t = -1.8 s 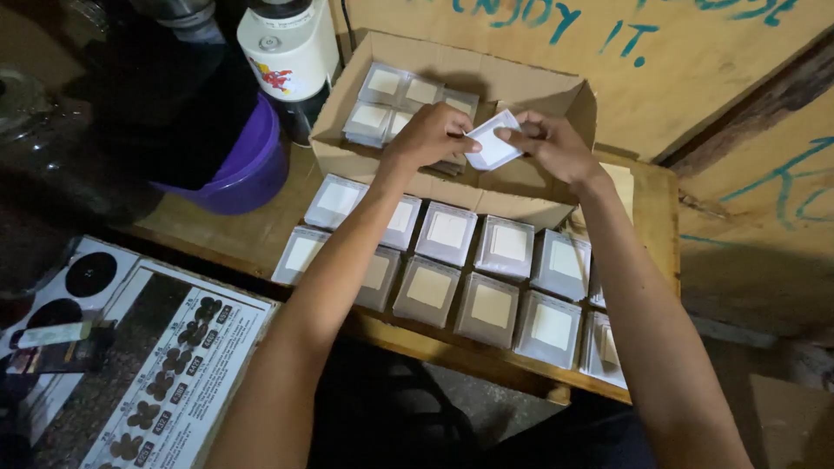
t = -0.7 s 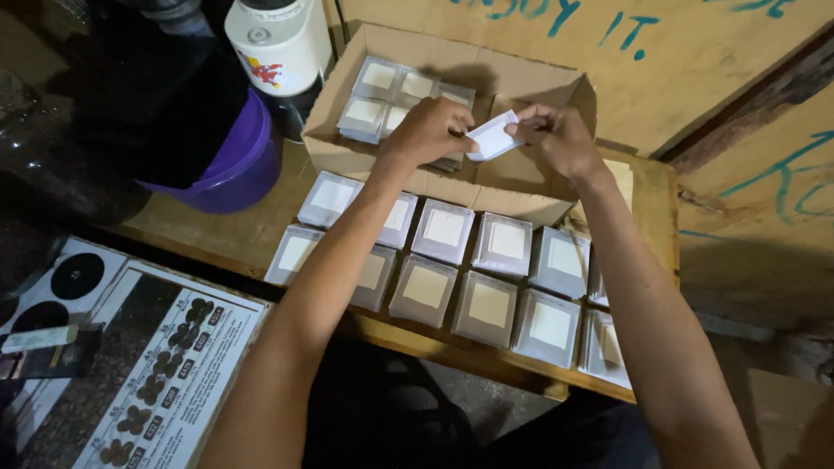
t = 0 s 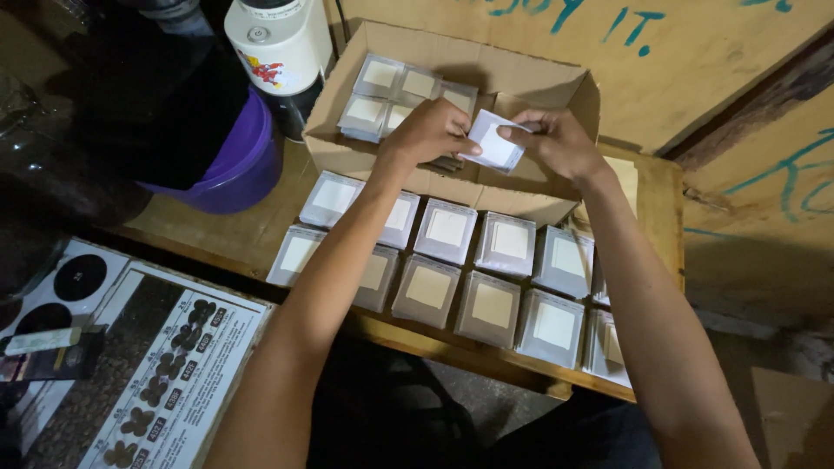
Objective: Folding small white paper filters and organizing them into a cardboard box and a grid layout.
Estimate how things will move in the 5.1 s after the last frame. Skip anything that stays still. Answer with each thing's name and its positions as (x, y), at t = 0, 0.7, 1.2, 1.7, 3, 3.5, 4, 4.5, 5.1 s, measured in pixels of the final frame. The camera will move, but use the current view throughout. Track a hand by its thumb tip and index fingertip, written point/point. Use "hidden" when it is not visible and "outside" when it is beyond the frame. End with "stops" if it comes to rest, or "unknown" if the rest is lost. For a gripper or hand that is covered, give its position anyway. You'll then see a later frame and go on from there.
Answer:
left hand: (481, 152)/(470, 145) (480, 128)/(478, 128) (485, 151)/(474, 150) (484, 134)/(478, 139) (484, 132)/(486, 90) (479, 138)/(479, 125) (475, 114)/(463, 122) (475, 142)/(473, 130) (472, 140)/(475, 124)
right hand: (495, 136)/(501, 136) (491, 129)/(500, 139) (492, 125)/(500, 139) (490, 145)/(490, 132) (495, 152)/(499, 97) (503, 133)/(517, 83) (499, 147)/(508, 96) (508, 132)/(511, 101) (502, 135)/(502, 107)

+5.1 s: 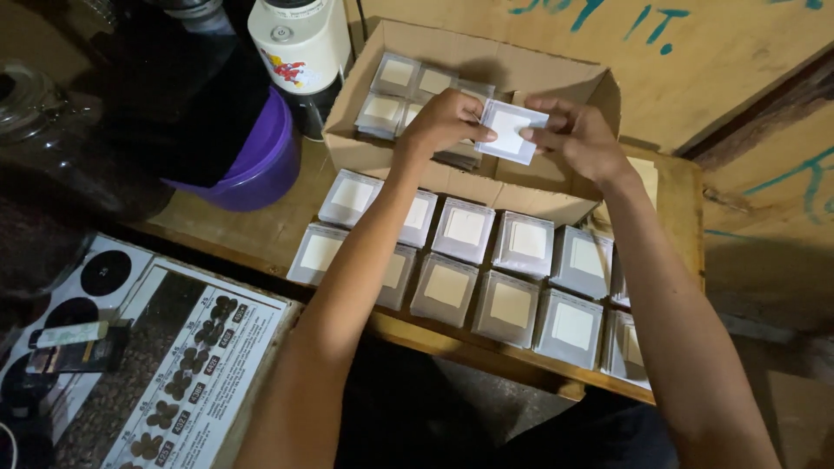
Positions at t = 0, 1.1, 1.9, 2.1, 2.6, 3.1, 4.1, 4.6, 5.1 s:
white paper filter: (511, 132) (510, 145) (509, 135) (509, 131) (524, 119) (611, 153) (575, 326) stops
left hand: (492, 141)/(495, 125) (506, 140)/(495, 135) (492, 143)/(495, 133) (493, 137)/(491, 134) (503, 128)/(501, 122) (602, 156)/(606, 147) (546, 324)/(553, 311) (548, 327)/(542, 320) (550, 324)/(550, 312)
right hand: (524, 136)/(523, 108) (516, 139)/(519, 145) (519, 128)/(521, 132) (523, 128)/(524, 129) (537, 129)/(542, 121) (633, 172)/(643, 174) (607, 345)/(609, 327) (601, 348)/(619, 310) (596, 346)/(612, 316)

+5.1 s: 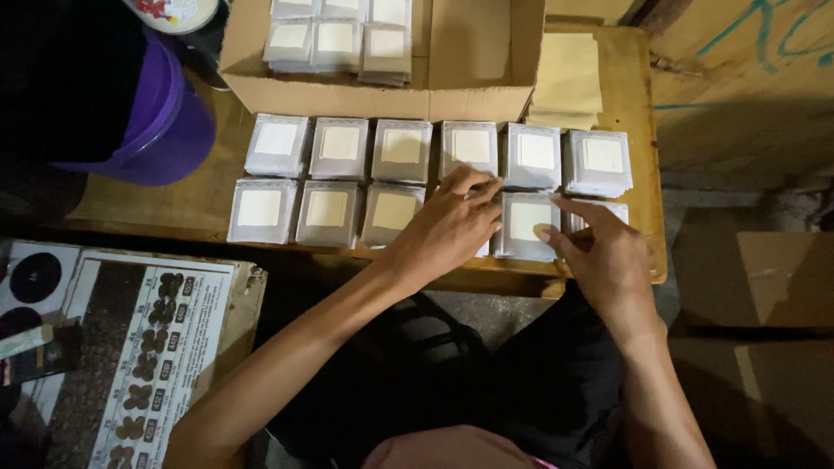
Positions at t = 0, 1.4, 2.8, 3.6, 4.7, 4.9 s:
white paper filter: (386, 46) (386, 46) (386, 46) (386, 46) (384, 49) (379, 19)
left hand: (499, 222)/(498, 212) (486, 211)/(486, 197) (330, 37)/(353, 28) (314, 49)/(321, 40) (313, 47)/(312, 42) (310, 44)/(312, 39)
right hand: (545, 233)/(557, 199) (527, 262)/(514, 229) (415, 53)/(406, 39) (394, 73)/(375, 12) (371, 39)/(382, 22) (385, 17)/(387, 1)

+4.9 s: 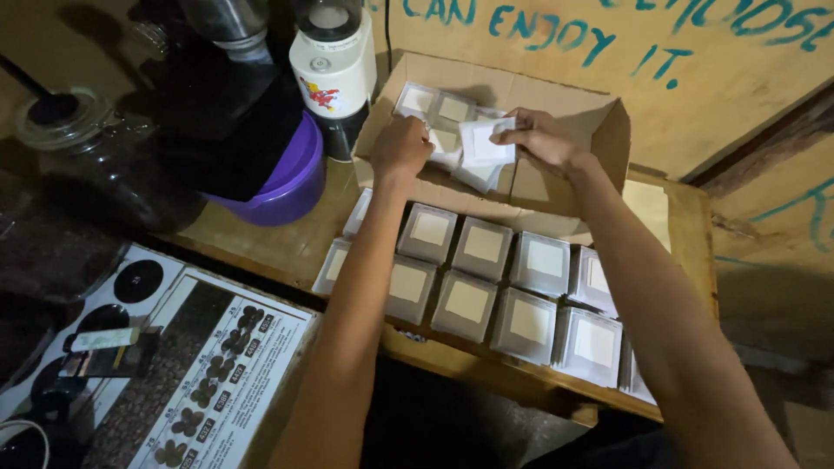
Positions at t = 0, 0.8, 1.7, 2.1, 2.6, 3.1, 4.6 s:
white paper filter: (487, 141) (509, 159) (534, 143) (536, 151) (533, 163) (516, 140) (535, 151)
left hand: (426, 146)/(427, 142) (496, 154)/(478, 127) (509, 186)/(503, 175) (533, 142)/(521, 141) (529, 141)/(519, 144) (510, 116)/(505, 129) (522, 166)/(518, 158)
right hand: (498, 143)/(500, 131) (519, 143)/(524, 142) (536, 129)/(538, 126) (528, 140)/(536, 135) (542, 132)/(543, 145) (525, 165)/(520, 162) (548, 132)/(566, 165)

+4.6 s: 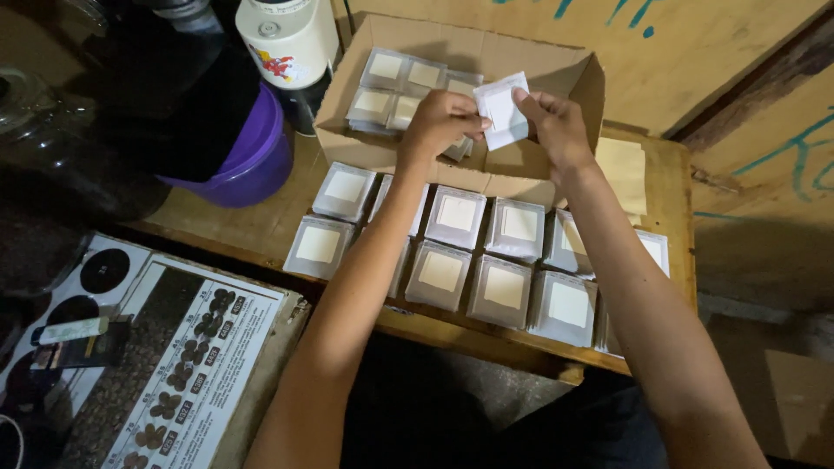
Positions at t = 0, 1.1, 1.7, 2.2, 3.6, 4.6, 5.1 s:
white paper filter: (503, 111) (477, 105) (485, 99) (488, 100) (526, 90) (476, 230) (442, 275)
left hand: (491, 128)/(487, 120) (478, 101)/(461, 121) (483, 107)/(476, 91) (490, 114)/(475, 84) (491, 91)/(467, 128) (402, 243)/(408, 233) (398, 279)/(404, 274)
right hand: (514, 89)/(533, 123) (482, 136)/(489, 112) (498, 106)/(501, 116) (496, 118)/(501, 109) (533, 94)/(566, 74) (479, 257)/(504, 199) (448, 303)/(451, 259)

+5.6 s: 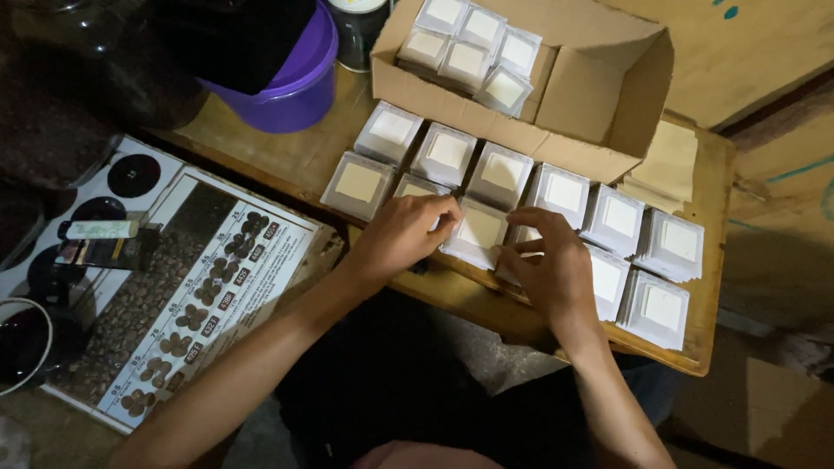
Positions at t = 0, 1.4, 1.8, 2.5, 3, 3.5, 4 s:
white paper filter: (504, 90) (504, 90) (504, 90) (504, 90) (512, 76) (542, 41) (550, 64)
left hand: (448, 226)/(450, 226) (492, 137)/(502, 124) (487, 80)/(495, 75) (484, 88)/(490, 93) (489, 73)/(490, 76) (490, 60)/(491, 63) (540, 30)/(504, 63)
right hand: (509, 252)/(510, 220) (571, 126)/(581, 107) (522, 107)/(541, 65) (505, 119)/(519, 62) (510, 108)/(528, 49) (545, 55)/(553, 37) (574, 55)/(563, 63)

